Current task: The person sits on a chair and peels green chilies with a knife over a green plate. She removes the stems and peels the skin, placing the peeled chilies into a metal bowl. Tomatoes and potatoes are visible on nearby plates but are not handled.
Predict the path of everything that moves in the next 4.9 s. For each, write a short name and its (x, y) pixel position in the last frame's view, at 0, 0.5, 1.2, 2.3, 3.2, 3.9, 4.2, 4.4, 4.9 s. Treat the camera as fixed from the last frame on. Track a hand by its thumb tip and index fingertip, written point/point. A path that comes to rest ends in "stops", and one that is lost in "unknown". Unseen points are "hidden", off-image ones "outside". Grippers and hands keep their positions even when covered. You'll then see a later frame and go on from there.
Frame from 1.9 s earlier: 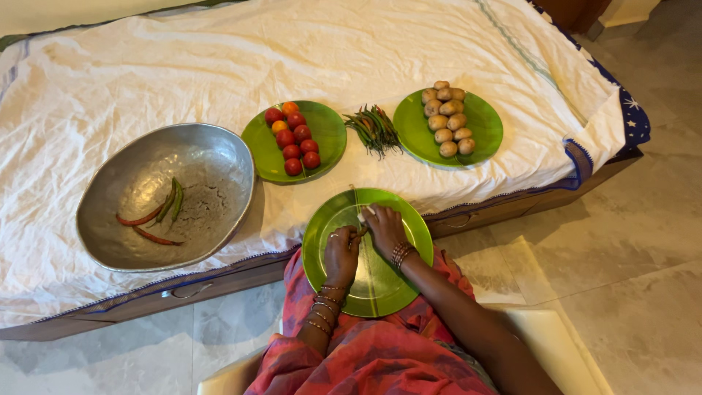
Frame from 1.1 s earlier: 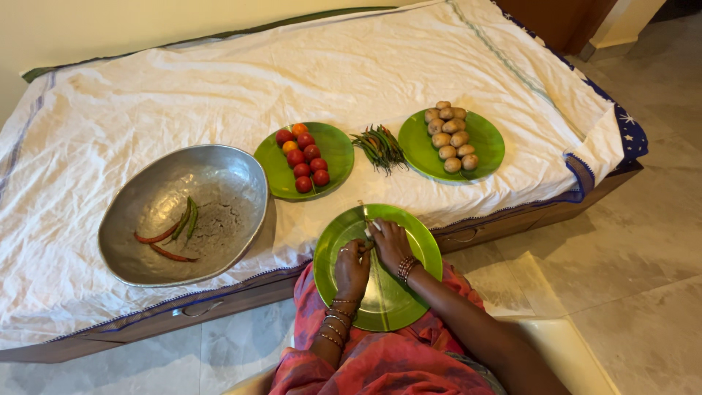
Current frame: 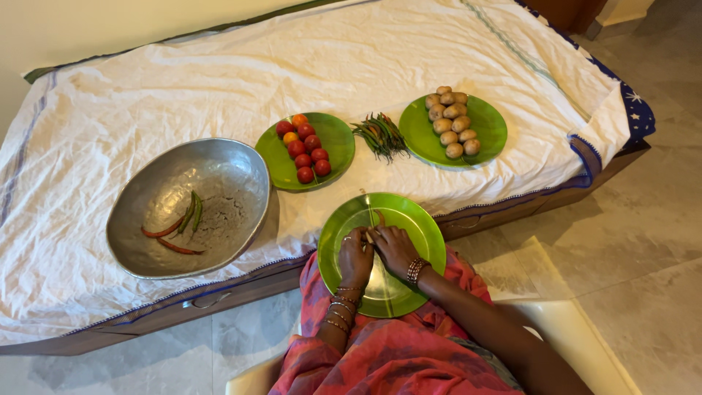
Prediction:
reddish-green chili: (380, 223) (376, 229) (374, 223) (370, 219) (369, 222) (365, 223) (368, 225) (371, 226) (377, 228)
small white cloth: (370, 236) (378, 213) (373, 230) (373, 228) (372, 231) (366, 218) (362, 216) (363, 220) (374, 241)
right hand: (381, 246)/(371, 229) (387, 217)/(376, 212) (383, 233)/(377, 227) (377, 236)/(373, 229) (379, 240)/(371, 227) (370, 227)/(365, 220) (368, 222)/(361, 214) (370, 227)/(362, 216) (383, 250)/(375, 238)

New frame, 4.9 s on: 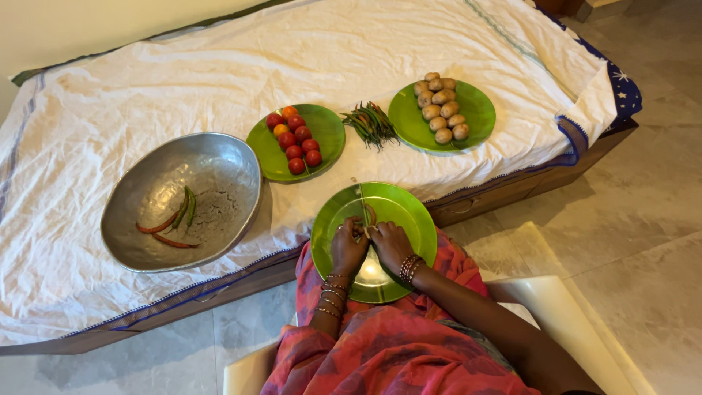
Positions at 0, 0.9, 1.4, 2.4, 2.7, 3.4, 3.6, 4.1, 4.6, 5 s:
reddish-green chili: (371, 218) (368, 225) (363, 212) hidden hidden hidden hidden (358, 231) (327, 150) (351, 123)
small white cloth: (369, 232) (363, 205) (358, 224) (370, 221) (370, 227) (371, 234) (372, 235) (374, 231) (354, 222) (347, 235)
left hand: (365, 234)/(360, 220) (368, 234)/(363, 224) (366, 233)/(358, 224) (365, 230)/(364, 225) (364, 232)/(364, 229) (365, 232)/(364, 231) (365, 231)/(365, 231) (344, 229)/(346, 227) (313, 168)/(313, 167) (345, 134)/(341, 135)
right hand: (378, 240)/(369, 229) (369, 210)/(362, 203) (371, 229)/(361, 215) (373, 231)/(366, 214) (378, 234)/(369, 227) (371, 239)/(370, 225) (372, 240)/(369, 224) (372, 237)/(371, 220) (351, 230)/(348, 218) (348, 241)/(342, 229)

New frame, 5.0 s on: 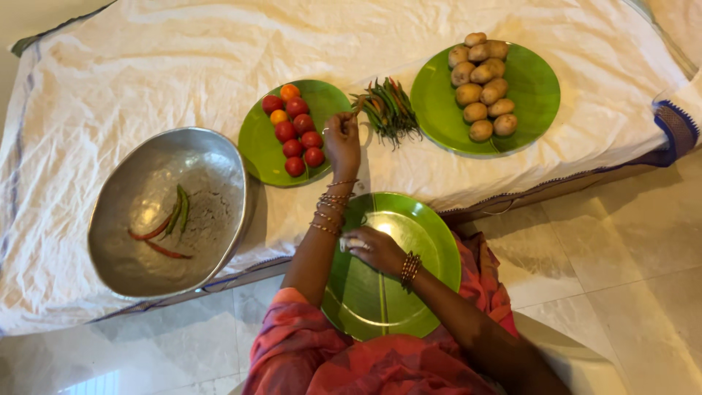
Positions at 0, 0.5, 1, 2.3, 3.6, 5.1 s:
reddish-green chili: (363, 103) (381, 96) hidden hidden hidden hidden
long green chili: (175, 212) (175, 212) (175, 212) (175, 212) (386, 212) (393, 214)
small white cloth: (352, 244) (358, 248) (355, 245) (359, 239) (410, 201) (378, 229)
left hand: (354, 119)/(349, 119) (383, 113)/(376, 108) (316, 152)/(313, 139) (176, 216)/(175, 219) (372, 238)/(368, 232) (374, 242)/(370, 240)
right hand: (353, 251)/(347, 237) (353, 255)/(349, 242) (356, 253)/(349, 239) (361, 246)/(353, 232) (410, 202)/(417, 194) (387, 236)/(375, 224)

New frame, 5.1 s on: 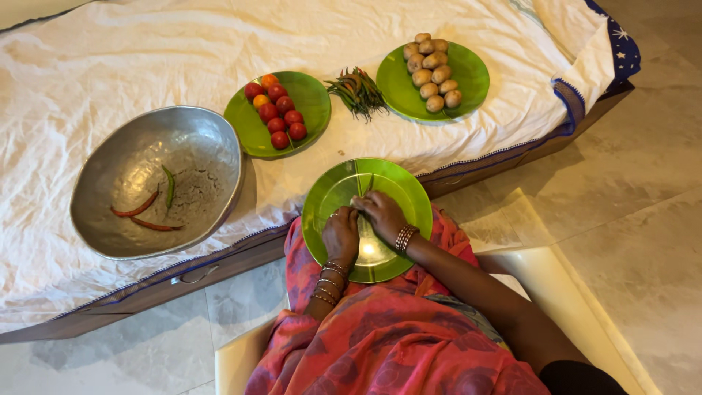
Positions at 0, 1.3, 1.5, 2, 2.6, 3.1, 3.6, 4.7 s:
long green chili: (367, 191) (366, 205) (363, 209) (366, 210) (375, 202) (371, 206) (365, 212) (371, 210)
small white cloth: (356, 203) (374, 186) (368, 197) (372, 194) (357, 211) (380, 190) (367, 201) (380, 192)
right hand: (364, 209)/(353, 199) (388, 192)/(375, 181) (379, 206)/(366, 194) (387, 201)/(373, 190) (367, 225)/(353, 209) (392, 203)/(383, 190) (376, 211)/(366, 199) (392, 204)/(384, 191)

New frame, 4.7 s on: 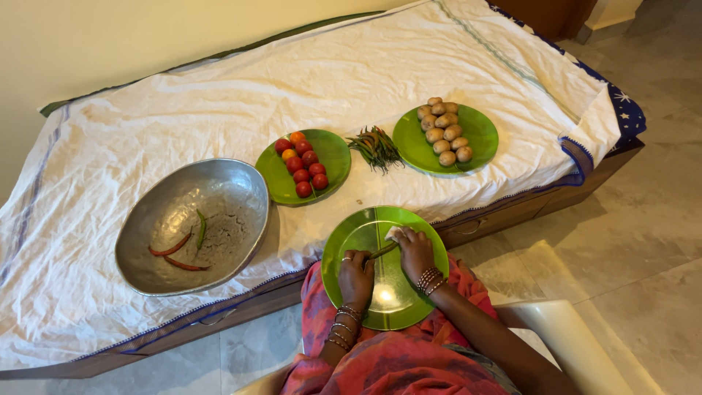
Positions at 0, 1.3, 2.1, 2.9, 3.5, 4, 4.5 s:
small white cloth: (394, 234) (369, 250) (371, 249) (383, 230) (387, 227) (367, 246) (391, 230)
right hand: (405, 246)/(397, 234) (378, 267)/(368, 251) (376, 266)/(367, 250) (395, 239)/(383, 230) (398, 238)/(387, 228) (379, 264)/(369, 249) (402, 244)/(395, 231)

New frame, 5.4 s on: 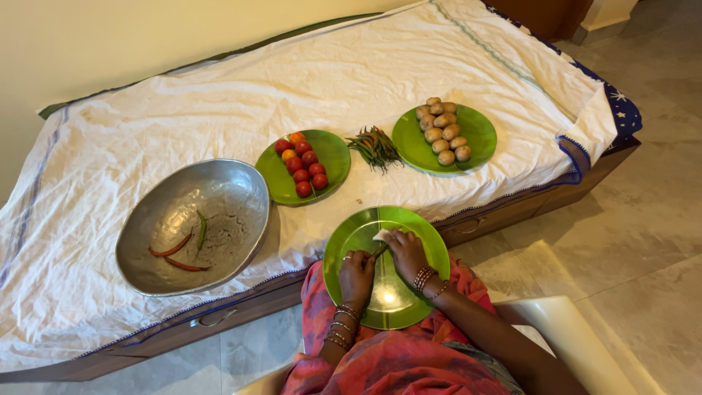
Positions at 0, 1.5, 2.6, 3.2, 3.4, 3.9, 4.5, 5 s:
small white cloth: (382, 235) (390, 228) (389, 229) (374, 239) (387, 230) (367, 249) (387, 231) (380, 244)
right hand: (393, 249)/(383, 235) (400, 240)/(395, 230) (402, 242)/(394, 230) (386, 248)/(379, 240) (398, 244)/(391, 232) (379, 264)/(368, 253) (397, 242)/(390, 233) (388, 249)/(383, 241)

